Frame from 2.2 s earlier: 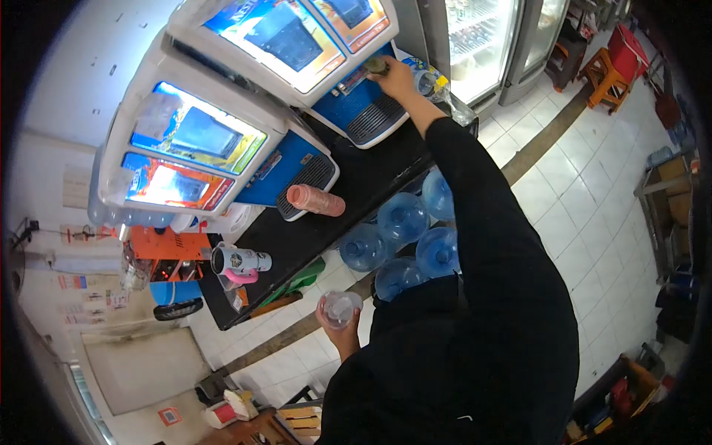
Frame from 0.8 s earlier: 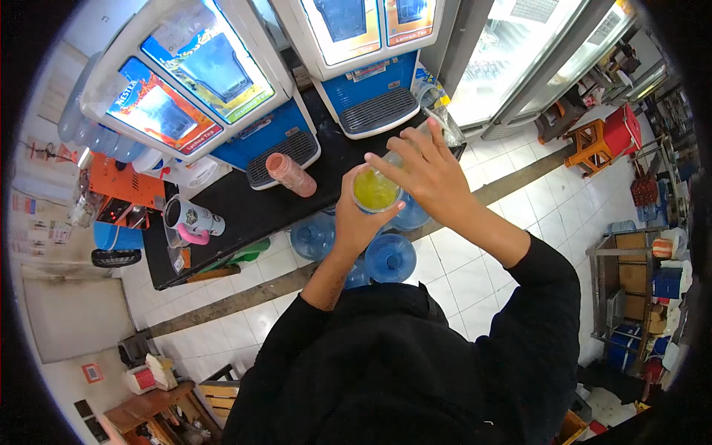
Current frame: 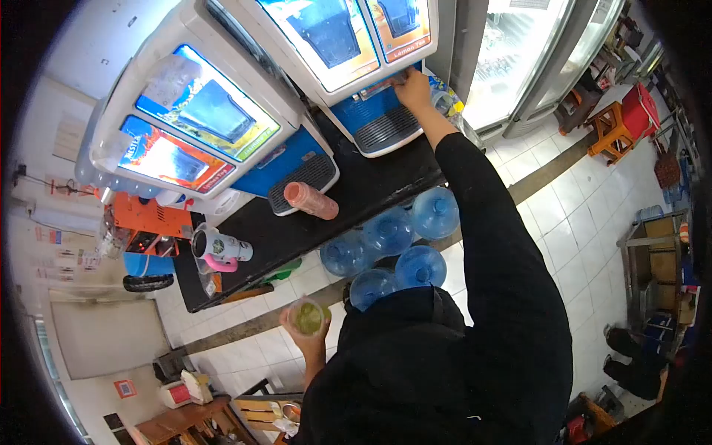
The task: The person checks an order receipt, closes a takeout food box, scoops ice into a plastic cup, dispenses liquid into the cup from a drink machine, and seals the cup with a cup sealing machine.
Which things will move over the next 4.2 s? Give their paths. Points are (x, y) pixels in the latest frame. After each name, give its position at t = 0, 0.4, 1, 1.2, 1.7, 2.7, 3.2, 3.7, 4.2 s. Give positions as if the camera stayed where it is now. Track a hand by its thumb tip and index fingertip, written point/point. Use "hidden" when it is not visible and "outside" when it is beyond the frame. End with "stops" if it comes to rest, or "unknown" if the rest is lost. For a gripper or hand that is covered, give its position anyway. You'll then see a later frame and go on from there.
clear plastic drink cup: (307, 318) (302, 330) (312, 330) (310, 332) (309, 330) (343, 253) (393, 218) (379, 221) (325, 266)
small clear measuring cup: (398, 78) (398, 80) (398, 78) (397, 79) (397, 78) (403, 97) (407, 194) (390, 199) (392, 121)
left hand: (330, 318)/(290, 306) (316, 325)/(285, 324) (328, 327)/(295, 317) (326, 329)/(294, 320) (324, 327)/(292, 319) (369, 261)/(333, 236) (422, 230)/(386, 195) (410, 234)/(370, 201) (354, 270)/(311, 249)
right hand: (389, 82)/(401, 70) (388, 80)/(400, 73) (386, 79)/(399, 72) (385, 79)/(398, 72) (384, 81)/(400, 70) (401, 113)/(404, 93) (425, 186)/(398, 175) (410, 199)/(384, 181) (382, 136)/(391, 118)

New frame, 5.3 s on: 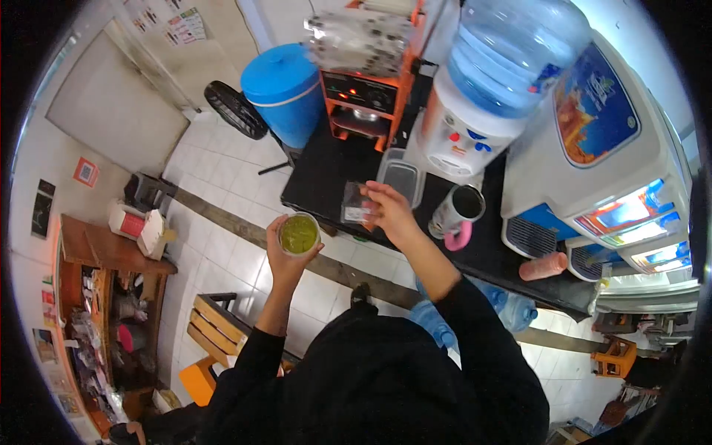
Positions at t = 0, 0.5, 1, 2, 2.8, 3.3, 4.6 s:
clear plastic drink cup: (298, 235) (266, 221) (342, 114) (353, 129) hidden hidden hidden
metal sliding tray of the cup sealer: (360, 120) (350, 138) (356, 138) (345, 140) (358, 117) hidden (358, 118)
left hand: (322, 246)/(286, 217) (287, 230)/(256, 205) (357, 122)/(332, 101) (325, 18)/outside (344, 74)/(365, 45) (329, 96)/(351, 75) (346, 2)/(366, 3)
right hand: (371, 192)/(368, 186) (344, 173)/(344, 170) (344, 184)/(347, 179) (341, 167)/(338, 170) (363, 118)/(355, 128) (397, 104)/(399, 106) (351, 55)/(356, 37)

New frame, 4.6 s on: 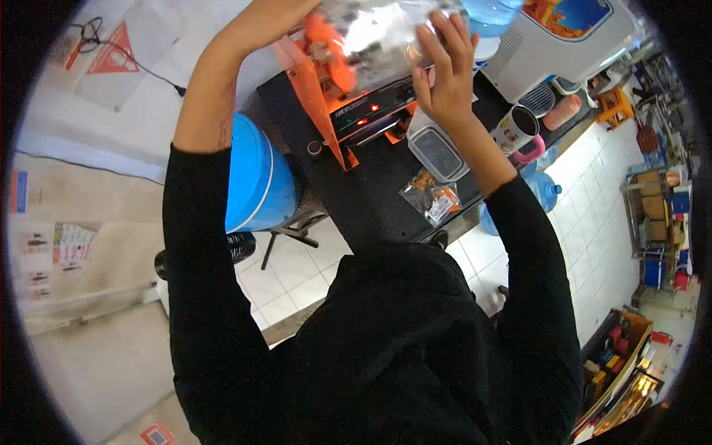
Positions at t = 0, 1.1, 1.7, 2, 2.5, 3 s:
patterned sealing film roll: (384, 39) (349, 35) (346, 24) (371, 26) (399, 44) (358, 38)
left hand: outside (410, 23)/outside outside (412, 44)/outside (418, 89)/(469, 40) (396, 30)/outside
right hand: (412, 61)/(418, 30) (408, 55)/(425, 25) (445, 70)/(472, 37) (500, 105)/(521, 85) (454, 54)/(483, 22) (419, 62)/(415, 41)

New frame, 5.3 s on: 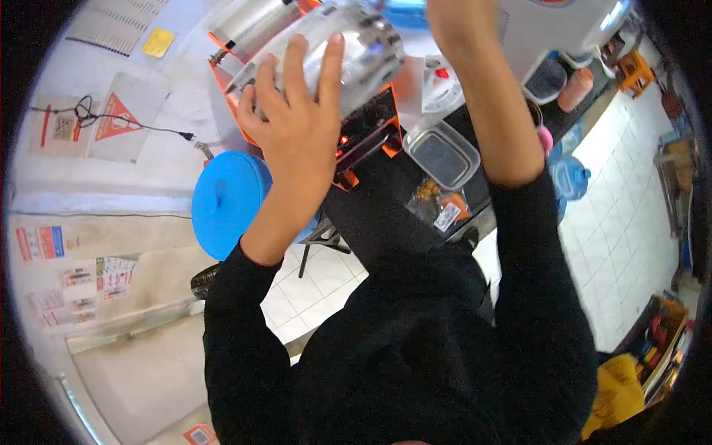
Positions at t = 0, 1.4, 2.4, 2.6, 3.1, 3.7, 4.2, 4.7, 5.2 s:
clear plastic drink cup: hidden hidden hidden (382, 169) (375, 167) (460, 242) (518, 352) (533, 363) (582, 355)
metal sliding tray of the cup sealer: hidden hidden (359, 162) (383, 184) (383, 187) (390, 193) stops
patterned sealing film roll: (323, 65) (327, 61) (322, 82) stops
left hand: (306, 93)/(336, 42) (385, 103)/(343, 28) (372, 196)/(366, 177) (392, 234)/(396, 220) (359, 185)/(379, 177) (397, 227)/(402, 226) (483, 271)/(483, 268) (504, 248)/(499, 246) (624, 222)/(623, 219)
right hand: outside (520, 131)/(499, 114) outside outside (361, 192)/(370, 158) (480, 294)/(505, 256) (521, 371)/(536, 373) (544, 376)/(552, 381) (599, 357)/(600, 369)

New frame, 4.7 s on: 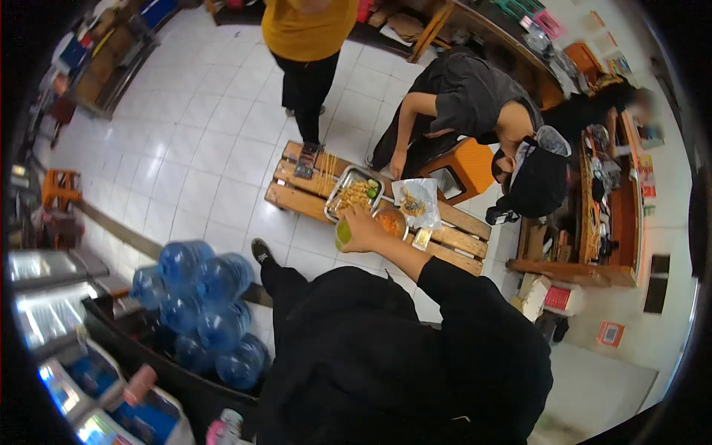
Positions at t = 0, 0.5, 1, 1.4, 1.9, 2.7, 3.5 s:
clear plastic drink cup: (345, 231) (293, 164) (211, 73) (209, 35) outside outside (378, 0)
left hand: (278, 363)/(280, 361) (151, 218)/(152, 216) (159, 114)/(161, 119) (177, 63)/(178, 69) unknown
right hand: (346, 248)/(345, 217) (270, 168)/(283, 139) (197, 70)/(207, 50) (197, 24)/(205, 13) outside outside outside

